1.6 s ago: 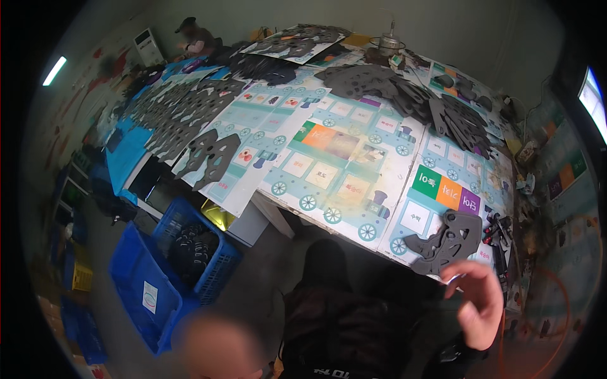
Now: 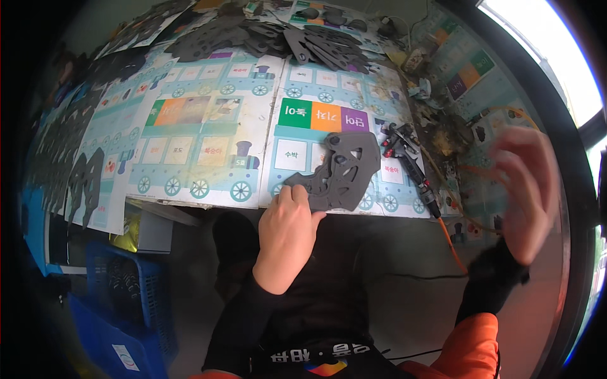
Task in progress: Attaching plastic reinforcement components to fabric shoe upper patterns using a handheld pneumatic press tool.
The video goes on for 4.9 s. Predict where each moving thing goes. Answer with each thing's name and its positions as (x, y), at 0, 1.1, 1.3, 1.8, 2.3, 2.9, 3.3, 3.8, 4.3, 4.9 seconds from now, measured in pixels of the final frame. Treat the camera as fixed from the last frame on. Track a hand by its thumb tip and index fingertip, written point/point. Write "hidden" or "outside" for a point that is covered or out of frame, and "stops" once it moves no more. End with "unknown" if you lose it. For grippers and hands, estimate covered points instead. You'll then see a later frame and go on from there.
gray perforated shoe upper piece: (345, 173) (239, 127) (227, 148) (322, 171) (334, 170) (315, 161) (308, 160) stops
gray perforated shoe upper piece: hidden (341, 170) (337, 174) (344, 48) (338, 53) hidden hidden hidden hidden hidden
black pneumatic spray gun with red knobs: (408, 159) (408, 159) (408, 159) (408, 159) (397, 143) (371, 183) (360, 185) (352, 184) (357, 184) (374, 176)
left hand: (310, 216)/(294, 203) (192, 161)/(200, 147) (163, 200)/(166, 175) (241, 202)/(249, 179) (289, 188)/(291, 181) (305, 192)/(300, 183) stops
right hand: (507, 175)/(508, 162) (358, 159)/(361, 134) (346, 168)/(350, 135) (371, 56)/(391, 48) (394, 165)/(406, 136) (396, 221)/(368, 202) (379, 219)/(366, 206) (372, 219)/(361, 208) (375, 219)/(366, 209) (392, 210)/(381, 198)

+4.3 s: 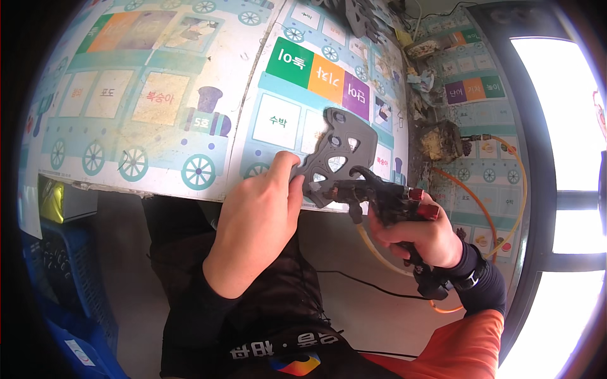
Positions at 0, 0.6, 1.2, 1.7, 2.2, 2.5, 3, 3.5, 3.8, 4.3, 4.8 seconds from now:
black pneumatic spray gun with red knobs: (390, 201) (405, 192) (415, 177) (417, 163) (413, 155) (410, 157) (412, 174) (409, 174) (403, 174) (401, 188) (402, 191)
right hand: (387, 237)/(377, 222) (399, 226)/(389, 207) (408, 205)/(400, 188) (410, 185)/(403, 171) (405, 180)/(396, 165) (401, 185)/(393, 168) (404, 201)/(396, 186) (402, 203)/(393, 185) (396, 207)/(386, 185) (394, 218)/(383, 200) (394, 220)/(383, 202)

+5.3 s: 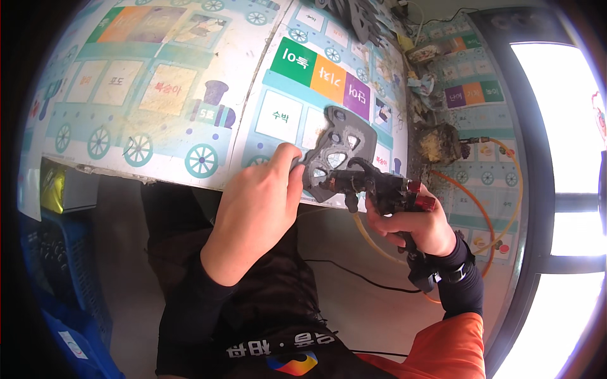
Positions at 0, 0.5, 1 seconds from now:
gray perforated shoe upper piece: (339, 152) (331, 119) hidden
black pneumatic spray gun with red knobs: (390, 193) (389, 130) (389, 135)
left hand: (298, 171)/(294, 160) (287, 129)/(283, 118) unknown
right hand: (382, 225)/(372, 208) (391, 153)/(395, 129) (378, 165)/(389, 146)

